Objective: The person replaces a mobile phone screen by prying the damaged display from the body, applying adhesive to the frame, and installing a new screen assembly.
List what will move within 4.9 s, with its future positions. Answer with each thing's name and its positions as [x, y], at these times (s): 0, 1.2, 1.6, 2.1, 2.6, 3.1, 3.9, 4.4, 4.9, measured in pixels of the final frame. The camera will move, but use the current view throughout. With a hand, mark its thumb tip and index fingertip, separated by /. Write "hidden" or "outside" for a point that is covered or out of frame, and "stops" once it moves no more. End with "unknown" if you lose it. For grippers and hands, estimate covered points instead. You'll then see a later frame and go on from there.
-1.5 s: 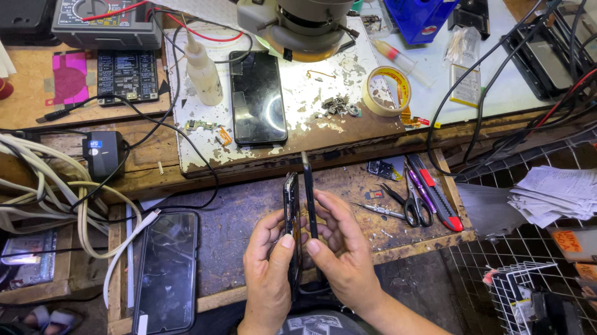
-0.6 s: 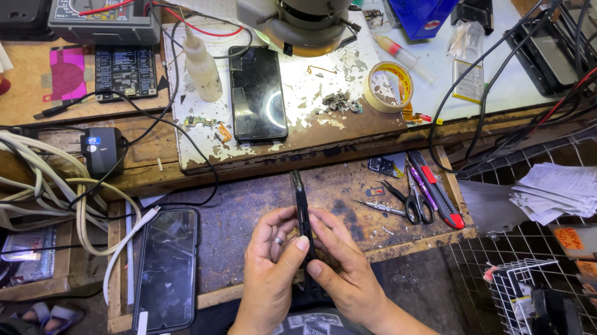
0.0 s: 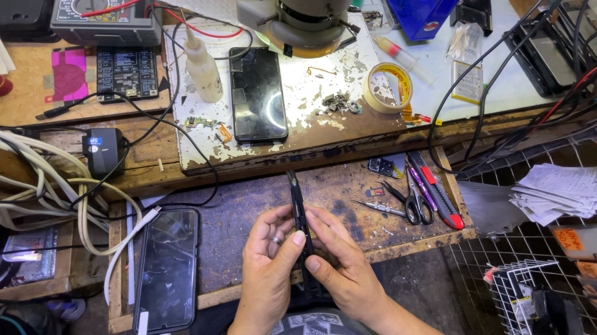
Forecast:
black phone body: [299, 221] [297, 221] [296, 221] [297, 222] [293, 220] [292, 223] [289, 230] stops
black phone back cover: [304, 216] [301, 217] [300, 217] [300, 219] [299, 218] [299, 221] [294, 226] stops
left hand: [299, 236]/[292, 207] [300, 237]/[293, 209] [302, 239]/[293, 209] [307, 242]/[291, 207] [310, 247]/[283, 208] [312, 252]/[278, 212] [307, 254]/[256, 191] [306, 257]/[260, 194] [315, 261]/[257, 193]
right hand: [311, 262]/[307, 215] [308, 262]/[302, 215] [306, 264]/[300, 216] [305, 261]/[300, 217] [313, 273]/[310, 236] [313, 279]/[308, 241] [313, 283]/[298, 240] [316, 283]/[299, 242] [318, 278]/[298, 244]

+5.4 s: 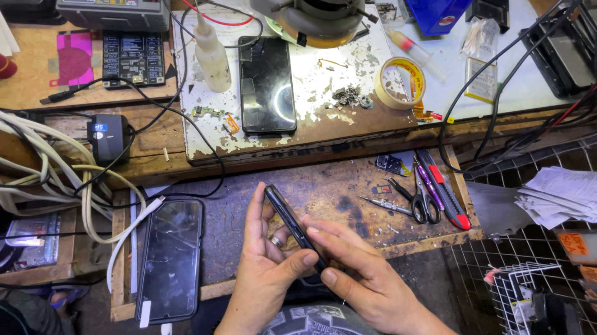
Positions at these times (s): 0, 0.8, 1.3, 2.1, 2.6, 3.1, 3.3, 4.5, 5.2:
black phone back cover: [300, 230] [312, 224] [307, 231] [313, 222] [314, 220] [316, 218] [316, 218] [325, 213] [314, 218]
left hand: [314, 258]/[261, 185] [304, 244]/[263, 189] [305, 248]/[275, 193] [292, 240]/[300, 204] [290, 236]/[305, 207] [290, 233]/[310, 212] [290, 233]/[308, 212] [290, 233]/[306, 208] [298, 231]/[311, 206]
right hand: [326, 276]/[309, 235] [326, 268]/[308, 241] [324, 274]/[306, 247] [313, 271]/[303, 240] [309, 272]/[302, 241] [306, 272]/[301, 242] [307, 272]/[301, 241] [321, 268]/[325, 229] [307, 283]/[314, 237]

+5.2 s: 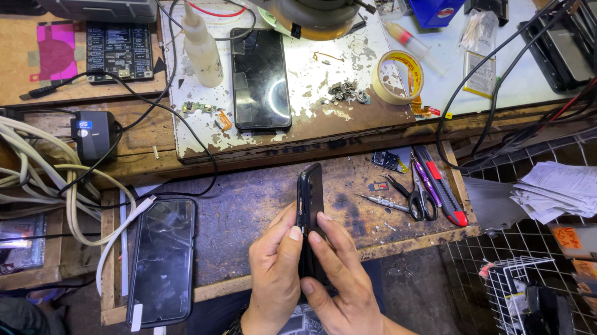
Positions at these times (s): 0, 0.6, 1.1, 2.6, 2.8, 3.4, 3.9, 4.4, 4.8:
black phone body: [302, 226] [302, 225] [299, 223] [316, 211] [319, 215] [321, 239] [309, 228] [313, 227] [320, 244]
black replacement screen with red tab: hidden hidden hidden [310, 206] [314, 209] [312, 242] [306, 227] [309, 223] [306, 239]
left hand: [295, 229]/[309, 204] [295, 227]/[305, 198] [292, 226]/[301, 198] [316, 239]/[305, 196] [319, 245]/[310, 203] [316, 256]/[321, 224] [295, 245]/[293, 226] [296, 245]/[294, 227] [315, 265]/[304, 228]
right hand: [305, 282]/[312, 236] [312, 277]/[315, 234] [302, 281]/[305, 236] [336, 235]/[324, 209] [340, 211]/[335, 191] [341, 226]/[328, 224] [340, 214]/[335, 208] [331, 224]/[331, 214] [339, 244]/[336, 234]

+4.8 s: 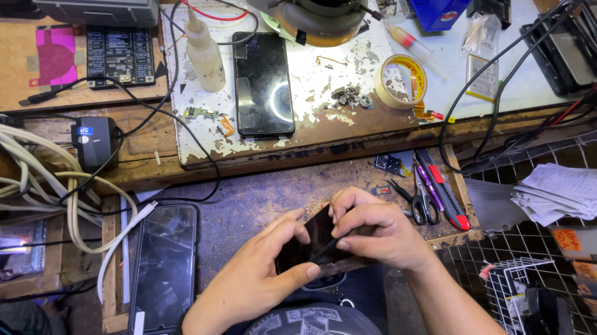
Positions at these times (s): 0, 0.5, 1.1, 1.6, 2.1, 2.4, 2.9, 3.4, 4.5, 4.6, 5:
black phone body: [322, 249] [315, 215] [306, 282] [304, 290] [305, 293] [305, 294] [301, 280] [299, 289] [285, 300] [288, 318] [301, 334]
black replacement screen with red tab: [308, 244] [311, 212] [306, 286] [306, 295] [306, 299] [306, 301] [310, 307] [320, 313] [309, 315] [315, 334] hidden
left hand: [317, 271]/[306, 234] [324, 249]/[310, 216] [313, 270]/[313, 229] [284, 286]/[316, 253] [267, 286]/[315, 257] [270, 284]/[314, 257] [262, 276]/[311, 257] [308, 299]/[316, 264] [274, 305]/[266, 268] [288, 330]/[291, 296] outside/[290, 331]
right hand: [340, 249]/[338, 239] [334, 221]/[321, 205] [329, 282]/[321, 274] [325, 288]/[331, 262] [325, 285]/[326, 262] [324, 276]/[323, 262] [345, 290]/[346, 285] [327, 279]/[319, 265] [315, 298]/[305, 288] [314, 320]/[305, 310] outside/[320, 323]

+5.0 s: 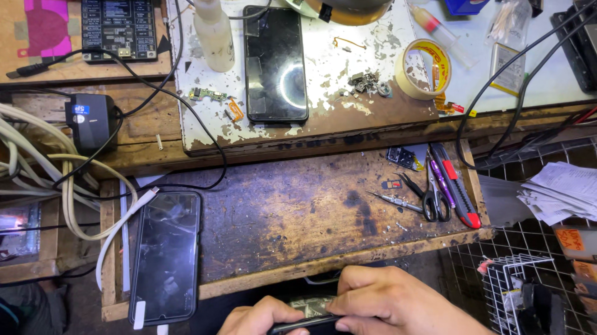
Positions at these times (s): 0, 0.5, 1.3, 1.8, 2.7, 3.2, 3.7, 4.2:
black phone body: [306, 325] [309, 326] [318, 329] [312, 333] [312, 321] stops
left hand: [304, 330]/[292, 319] [309, 330]/[294, 324] outside/[306, 328] outside/[308, 329] [307, 326]/[306, 317] stops
right hand: [338, 332]/[327, 317] [345, 334]/[347, 326] outside/[333, 320] outside/[341, 330] [346, 322]/[332, 313] [342, 322]/[334, 316] [343, 321]/[329, 311] [343, 317]/[332, 304]

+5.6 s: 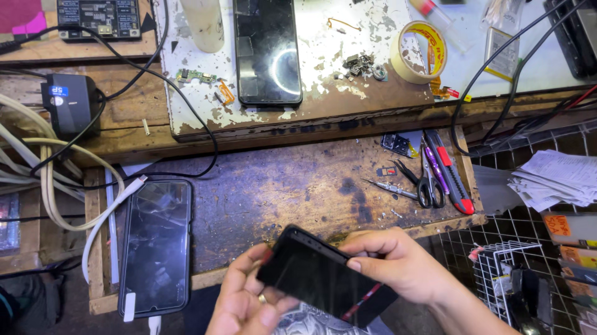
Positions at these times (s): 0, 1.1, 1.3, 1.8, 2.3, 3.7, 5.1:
black phone body: [328, 261] [311, 261] [311, 261] [314, 261] [315, 262] [322, 264] [322, 266]
black replacement screen with red tab: [319, 282] [297, 262] [297, 261] [302, 260] [303, 259] [312, 262] [314, 261]
left hand: [277, 296]/[262, 240] [330, 301]/[269, 202] [333, 301]/[267, 200] [334, 302]/[273, 198] [334, 303]/[280, 196] [337, 307]/[295, 201] [346, 302]/[283, 193]
right hand: [351, 264]/[336, 255] [331, 283]/[329, 276] [328, 280]/[333, 277] [332, 281]/[343, 279] [332, 279]/[342, 280] [333, 281]/[317, 216] [343, 277]/[327, 223]

